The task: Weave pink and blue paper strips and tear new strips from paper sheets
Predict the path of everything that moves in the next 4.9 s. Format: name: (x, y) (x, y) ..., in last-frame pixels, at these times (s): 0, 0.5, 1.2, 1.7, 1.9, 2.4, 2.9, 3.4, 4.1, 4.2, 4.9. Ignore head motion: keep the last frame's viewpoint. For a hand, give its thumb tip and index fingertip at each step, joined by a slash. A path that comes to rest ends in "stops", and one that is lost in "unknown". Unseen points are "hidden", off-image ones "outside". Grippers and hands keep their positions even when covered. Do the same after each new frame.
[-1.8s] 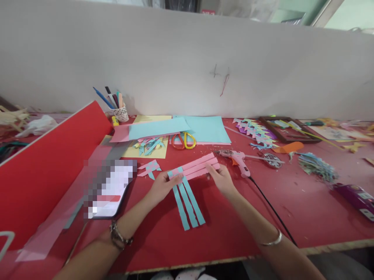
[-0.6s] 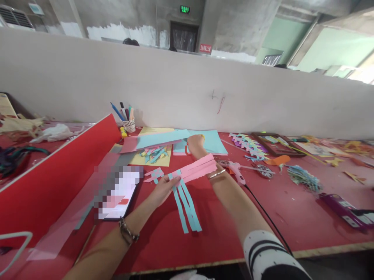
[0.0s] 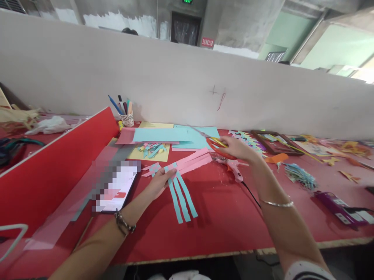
woven pink and blue paper strips: (178, 173) (174, 166) (173, 163) (170, 166) (172, 166) (172, 166) (172, 166) (172, 167) (172, 165) (171, 163) (173, 166)
scissors with yellow and red handles: (212, 141) (208, 157) (204, 179) (204, 180) (203, 181) (202, 182) (202, 182) (202, 182) (212, 171) (213, 169) (211, 172)
left hand: (179, 170)/(171, 176) (175, 164)/(168, 173) (172, 162)/(167, 170) (172, 163)/(167, 168) (173, 164)/(169, 167) (173, 164)/(169, 167) (173, 165)/(169, 168) (174, 165)/(169, 168) (172, 164)/(166, 168) (171, 164)/(166, 166) (137, 177)/(125, 163)

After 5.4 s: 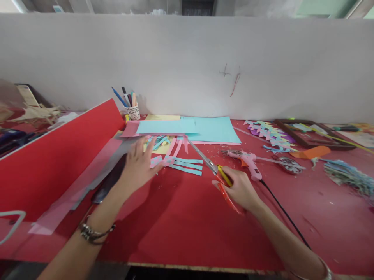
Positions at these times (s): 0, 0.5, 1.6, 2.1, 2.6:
left hand: (161, 161)/(155, 145) (180, 159)/(180, 170) unknown
right hand: (211, 179)/(228, 183) (210, 177)/(228, 183) (208, 180)/(215, 177) stops

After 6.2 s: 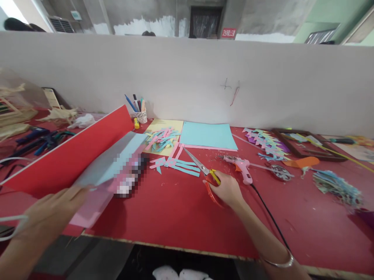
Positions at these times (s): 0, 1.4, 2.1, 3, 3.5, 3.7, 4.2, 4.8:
woven pink and blue paper strips: (176, 161) (176, 161) (180, 161) (188, 170) (174, 151) (173, 148) stops
left hand: (72, 201)/(94, 194) (91, 201)/(98, 194) (177, 162)/(169, 160) (180, 169)/(177, 169) (179, 160)/(174, 161) (177, 156)/(172, 158) (176, 153)/(171, 155) (177, 152)/(171, 154)

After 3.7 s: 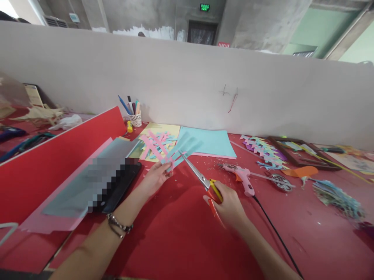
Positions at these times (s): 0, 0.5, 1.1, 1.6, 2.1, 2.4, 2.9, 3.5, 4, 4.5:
left hand: (174, 164)/(168, 166) (173, 161)/(168, 163) (174, 160)/(167, 162) (174, 163)/(168, 162) (175, 161)/(170, 163) (175, 161)/(169, 163) (174, 162)/(171, 160) (174, 162)/(171, 162) (175, 163)/(170, 163) (169, 159)/(165, 158)
right hand: (204, 193)/(210, 194) (204, 197)/(207, 191) (204, 199)/(208, 192) (204, 199)/(206, 190) (203, 200)/(208, 198) (202, 200)/(209, 200) (203, 198)/(206, 194) (202, 201)/(207, 198) (200, 200)/(211, 204) (205, 191)/(218, 198)

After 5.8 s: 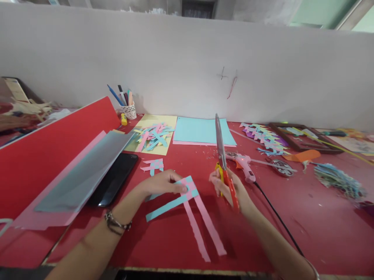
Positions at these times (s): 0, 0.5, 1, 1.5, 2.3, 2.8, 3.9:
woven pink and blue paper strips: (187, 196) (198, 192) (204, 174) (195, 175) (158, 147) (160, 147) (159, 144)
scissors with yellow and red handles: (223, 163) (212, 170) (236, 162) (225, 164) (207, 181) stops
left hand: (188, 192)/(178, 198) (190, 175)/(187, 192) (158, 154)/(189, 161) (191, 172)/(188, 181) (155, 141)/(151, 147) stops
right hand: (210, 177)/(217, 180) (203, 190)/(210, 185) (212, 173)/(224, 177) (210, 178)/(218, 183) (204, 193)/(217, 193) stops

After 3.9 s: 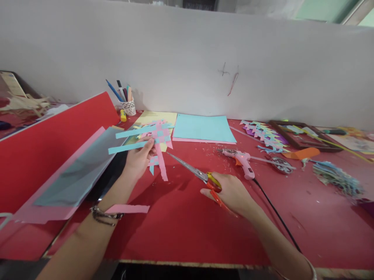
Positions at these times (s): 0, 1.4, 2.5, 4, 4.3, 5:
woven pink and blue paper strips: (159, 140) (165, 140) (177, 148) (202, 175) (172, 144) (162, 136)
scissors with yellow and red handles: (205, 178) (204, 179) (214, 167) (220, 163) (215, 167) (206, 175)
left hand: (156, 138)/(153, 142) (162, 144)/(161, 144) (171, 150)/(176, 141) (199, 176)/(195, 179) (172, 148)/(172, 151) (161, 142)/(163, 145)
right hand: (202, 190)/(215, 189) (200, 191)/(217, 190) (208, 174)/(224, 183) (203, 176)/(210, 179) unknown

